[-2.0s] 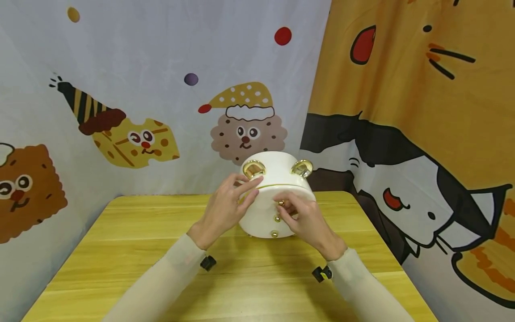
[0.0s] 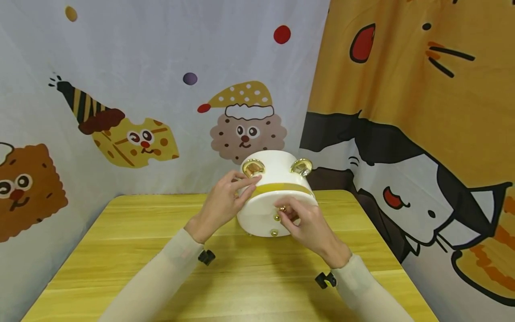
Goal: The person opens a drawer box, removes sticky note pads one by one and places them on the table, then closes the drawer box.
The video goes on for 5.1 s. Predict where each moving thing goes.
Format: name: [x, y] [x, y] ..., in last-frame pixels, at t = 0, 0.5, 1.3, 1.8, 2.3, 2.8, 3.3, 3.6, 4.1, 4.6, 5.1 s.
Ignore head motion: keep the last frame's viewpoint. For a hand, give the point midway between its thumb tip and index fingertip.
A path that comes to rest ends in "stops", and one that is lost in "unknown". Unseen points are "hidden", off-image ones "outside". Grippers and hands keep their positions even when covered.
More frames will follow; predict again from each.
white drawer with gold knob: [277, 201] [277, 203] [277, 204] [277, 206] [278, 206] [278, 209] [278, 210] [278, 211] [279, 212] stops
right hand: [278, 212] [279, 214] [279, 217] [280, 221] [280, 223] [280, 227] [278, 229] [279, 230] [280, 233] [280, 235] [281, 238]

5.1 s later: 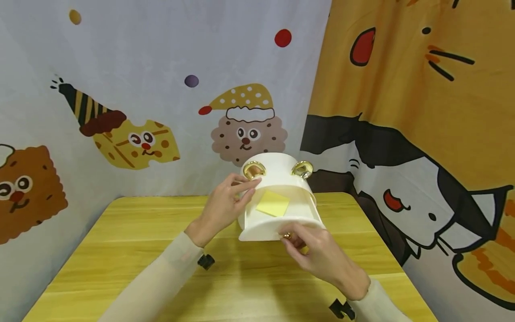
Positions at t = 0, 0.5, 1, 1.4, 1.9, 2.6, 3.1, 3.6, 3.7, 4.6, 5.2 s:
right hand: [282, 240] [283, 245] [283, 249] [282, 250] [286, 245] [292, 235] [298, 219] [300, 205] [299, 203] [283, 201] [277, 205]

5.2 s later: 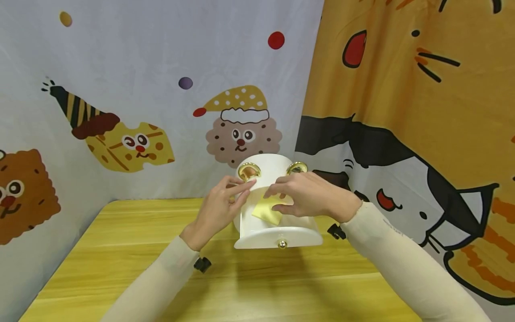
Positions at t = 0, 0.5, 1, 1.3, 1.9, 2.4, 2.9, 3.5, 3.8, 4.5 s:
right hand: [271, 206] [268, 211] [266, 212] [265, 216] [264, 217] [263, 218] [266, 220] [265, 221] [266, 222] [271, 223]

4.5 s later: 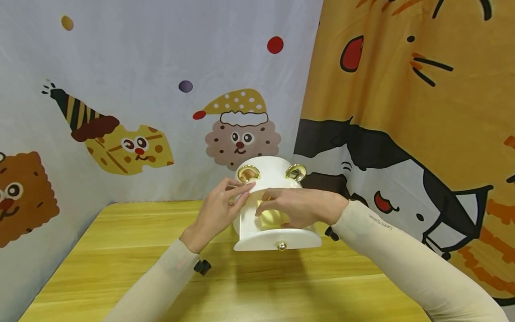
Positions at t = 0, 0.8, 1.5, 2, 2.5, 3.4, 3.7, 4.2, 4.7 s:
yellow sticky note pad: [271, 217] [272, 215] [272, 213] [274, 211] [277, 207] [294, 202] [298, 201] [306, 199] [314, 198]
right hand: [270, 224] [270, 221] [271, 218] [272, 215] [276, 212] [292, 206] [296, 204] [305, 203] [312, 201]

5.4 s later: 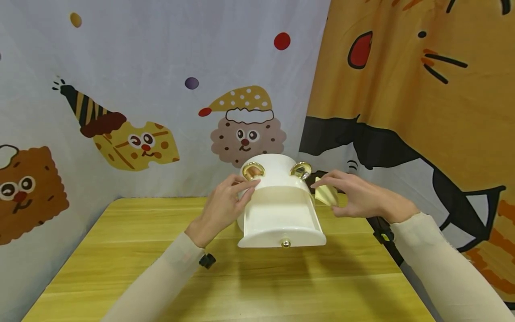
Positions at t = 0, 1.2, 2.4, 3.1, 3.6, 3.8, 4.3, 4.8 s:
yellow sticky note pad: [326, 196] [333, 201] [331, 206] [329, 209] [328, 211] [328, 211] stops
right hand: [325, 198] [332, 203] [329, 209] [328, 212] [329, 215] stops

